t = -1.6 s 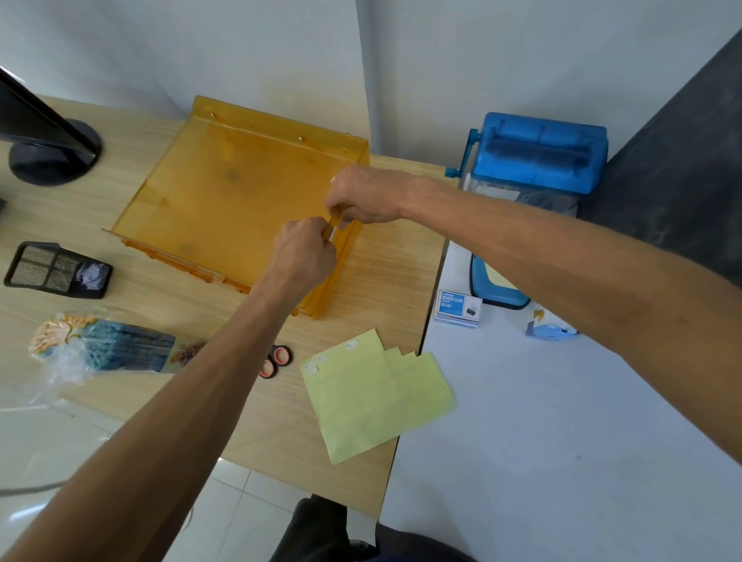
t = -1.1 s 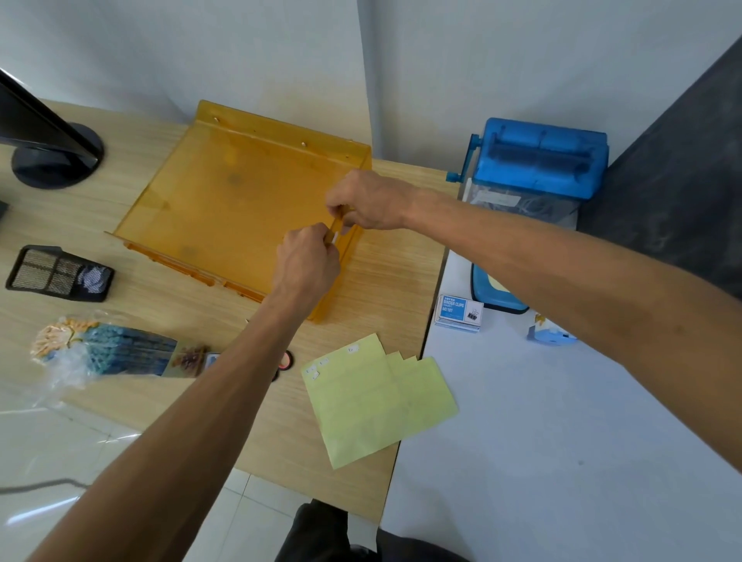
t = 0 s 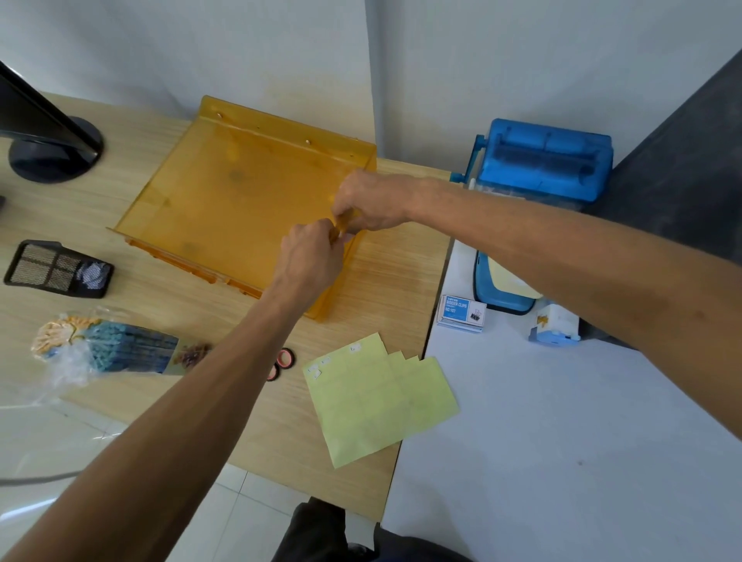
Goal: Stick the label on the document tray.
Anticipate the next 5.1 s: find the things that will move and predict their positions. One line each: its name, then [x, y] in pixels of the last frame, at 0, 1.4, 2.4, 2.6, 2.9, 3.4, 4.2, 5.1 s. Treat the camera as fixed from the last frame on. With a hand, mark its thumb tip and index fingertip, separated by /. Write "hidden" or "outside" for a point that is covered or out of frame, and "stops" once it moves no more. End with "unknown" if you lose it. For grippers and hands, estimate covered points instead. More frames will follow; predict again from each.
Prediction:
orange stacked document tray: [246, 204] [266, 203] [281, 217] [277, 220] [274, 221] [278, 234] [279, 236] [299, 252]
yellow label backing sheet: [377, 400] [377, 400] [360, 404] [370, 412] [407, 423] [430, 434] stops
red and black scissors: [279, 362] [279, 362] [279, 362] [279, 362] [279, 362] [279, 362] [346, 425] [350, 420]
left hand: [332, 236]/[326, 247] [292, 279]/[299, 249] [324, 273]/[326, 269] [326, 274]/[328, 270] [325, 271]/[328, 267] [311, 292]/[315, 281] [298, 298]/[311, 292] [241, 211]/[236, 169]
right hand: [341, 231]/[348, 227] [389, 214]/[389, 199] [357, 374]/[394, 341] [371, 379]/[409, 358] [435, 394]/[453, 394] [346, 373]/[351, 364] [323, 377]/[342, 392] [345, 296]/[379, 265]

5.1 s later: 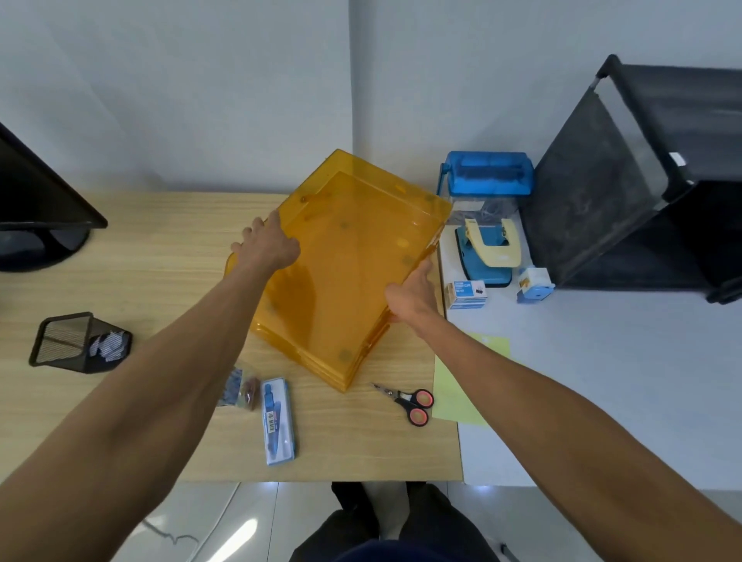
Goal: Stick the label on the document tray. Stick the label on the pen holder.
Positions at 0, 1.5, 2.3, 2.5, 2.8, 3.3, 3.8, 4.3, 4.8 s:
orange stacked document tray: [342, 264] [358, 240] [362, 234] stops
yellow label backing sheet: [466, 385] [466, 385] [466, 385] [466, 385] [466, 385] [466, 385] [466, 385] [478, 382] [450, 385]
red and black scissors: [408, 402] [408, 402] [408, 402] [408, 402] [408, 402] [408, 402] [408, 402] [415, 395] [375, 398]
left hand: [287, 241]/[273, 210] [289, 240]/[282, 227] [297, 239]/[288, 226] [296, 239]/[287, 225] [296, 240]/[287, 224] [302, 249]/[280, 234] [363, 297]/[340, 273] [422, 397]/[419, 378] [394, 414]/[389, 395]
right hand: [391, 289]/[409, 260] [430, 228]/[427, 216] [435, 238]/[439, 214] [435, 237]/[439, 214] [435, 239]/[438, 215] [425, 240]/[437, 225] [433, 294]/[441, 284] [485, 385]/[489, 361] [461, 404]/[474, 368]

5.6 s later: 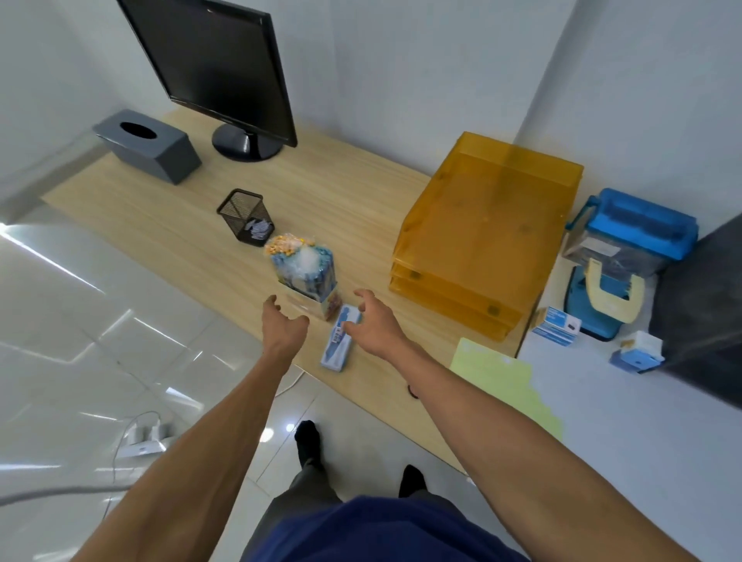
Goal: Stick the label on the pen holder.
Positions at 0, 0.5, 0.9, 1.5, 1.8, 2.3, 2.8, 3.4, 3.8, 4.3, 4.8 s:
wrapped pack of blue and orange pencils: [306, 275] [304, 259] [317, 229] [349, 186] [370, 184] [389, 190] [390, 194] [387, 201] stops
flat blue and white box: [340, 338] [340, 338] [340, 338] [340, 338] [340, 338] [340, 338] [340, 338] [340, 338] [340, 338] [345, 322] [324, 280]
left hand: [305, 317]/[276, 295] [311, 291]/[293, 262] [320, 253]/[314, 226] [350, 212]/[348, 188] [370, 205]/[372, 181] [385, 201]/[393, 205] [391, 203]/[403, 202] [354, 235]/[366, 227] [360, 298]/[336, 291] [357, 311]/[344, 294] [332, 269]/[327, 252]
right hand: [339, 322]/[356, 288] [313, 282]/[332, 258] [331, 246]/[345, 226] [358, 189]/[376, 156] [371, 184]/[396, 170] [372, 182]/[412, 182] [366, 193]/[418, 173] [369, 221]/[389, 222] [364, 293]/[369, 303] [354, 335]/[347, 336] [356, 316]/[352, 314]

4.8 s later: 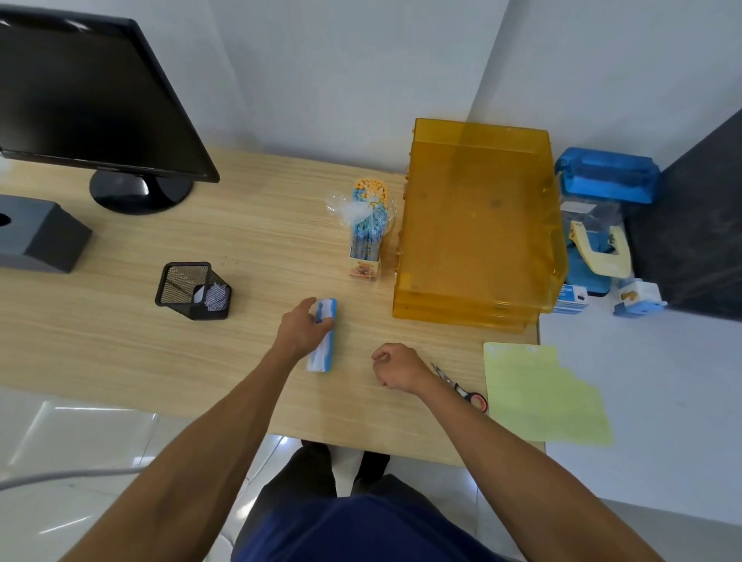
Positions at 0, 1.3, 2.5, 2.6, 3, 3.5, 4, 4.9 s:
yellow label backing sheet: [543, 394] [538, 399] [531, 392] [532, 392] [528, 392] [529, 392] [528, 395] [518, 375]
flat blue and white box: [322, 335] [303, 335] stops
small white label: hidden [555, 365] [516, 341] [515, 341] [515, 342] [518, 341] [515, 343] [361, 314]
left hand: [328, 320]/[310, 299] [486, 383]/[513, 361] [479, 373]/[506, 351] [480, 373]/[506, 351] [480, 372]/[506, 351] [485, 371]/[504, 353] [483, 375]/[505, 355] [359, 313]/[362, 319]
right hand: [377, 364]/[369, 361] [556, 371]/[550, 363] [522, 340]/[520, 337] [522, 341]/[520, 337] [523, 342]/[521, 337] [521, 347]/[520, 341] [519, 347]/[518, 346] [362, 312]/[364, 310]

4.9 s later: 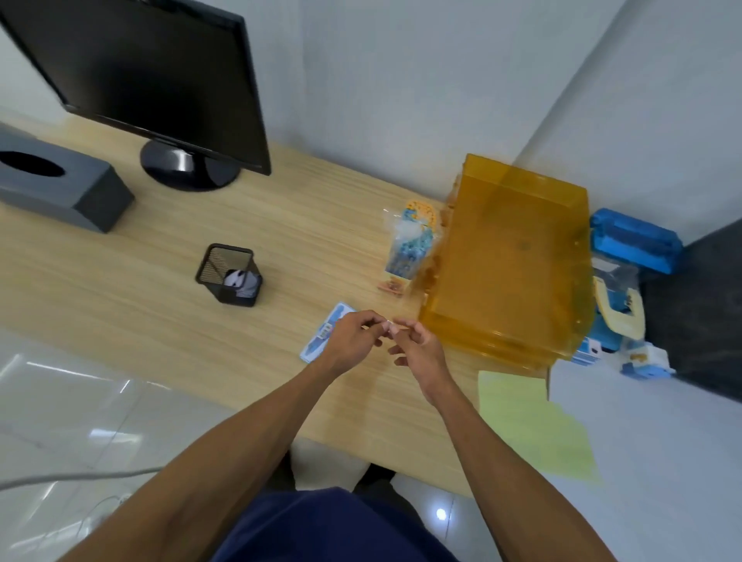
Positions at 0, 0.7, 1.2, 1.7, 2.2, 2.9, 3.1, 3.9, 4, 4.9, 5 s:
black mesh pen holder: [230, 275] [230, 275] [266, 268] [338, 291] [344, 297] [324, 245] [329, 239] [368, 243] [366, 244] [330, 305] [328, 305]
small white label: [390, 327] [294, 289] [320, 302] [366, 295] [382, 318] [359, 300] [365, 293] [411, 256] [409, 256] [379, 313] [371, 324]
left hand: [388, 325]/[390, 332] [253, 269]/[230, 238] [274, 289]/[247, 246] [345, 284]/[321, 253] [336, 266]/[320, 266] [312, 206]/[317, 223] [317, 201]/[319, 220] [355, 195]/[331, 207] [334, 205]/[336, 218] [305, 284]/[332, 281] [301, 286]/[324, 281]
right hand: [391, 325]/[392, 323] [296, 291]/[294, 295] [321, 305]/[320, 309] [360, 296]/[365, 300] [377, 315]/[382, 326] [363, 301]/[362, 295] [369, 295]/[366, 288] [370, 274]/[397, 247] [368, 278]/[395, 250] [357, 327]/[375, 318] [352, 337]/[370, 325]

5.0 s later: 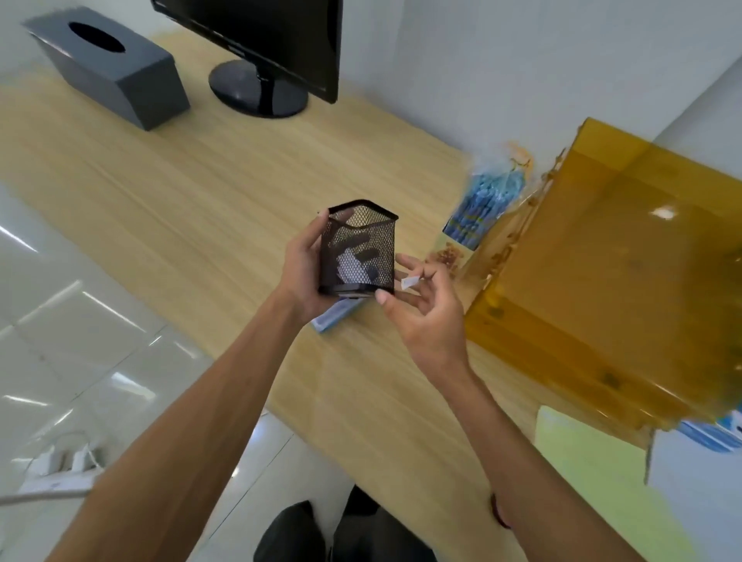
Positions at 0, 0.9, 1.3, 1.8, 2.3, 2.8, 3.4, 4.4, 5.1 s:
black mesh pen holder: [359, 249] [396, 275] [397, 288] [396, 292] [407, 293] [415, 294] stops
small white label: [409, 282] [431, 300] [435, 312] [404, 332] [415, 322] [417, 318] [412, 307] [413, 306] [416, 300]
left hand: [331, 213]/[363, 219] [371, 255]/[414, 266] [371, 260]/[396, 262] [366, 263]/[392, 261] [397, 278]/[391, 248] [407, 291]/[384, 244] [406, 309]/[388, 243] [412, 313]/[387, 245] [414, 299]/[384, 246]
right hand: [379, 292]/[407, 281] [402, 310]/[427, 294] [433, 311]/[433, 311] [406, 332]/[408, 331] [418, 321]/[420, 315] [421, 317]/[423, 306] [423, 314]/[424, 306] [421, 313]/[422, 301] [431, 309]/[425, 298]

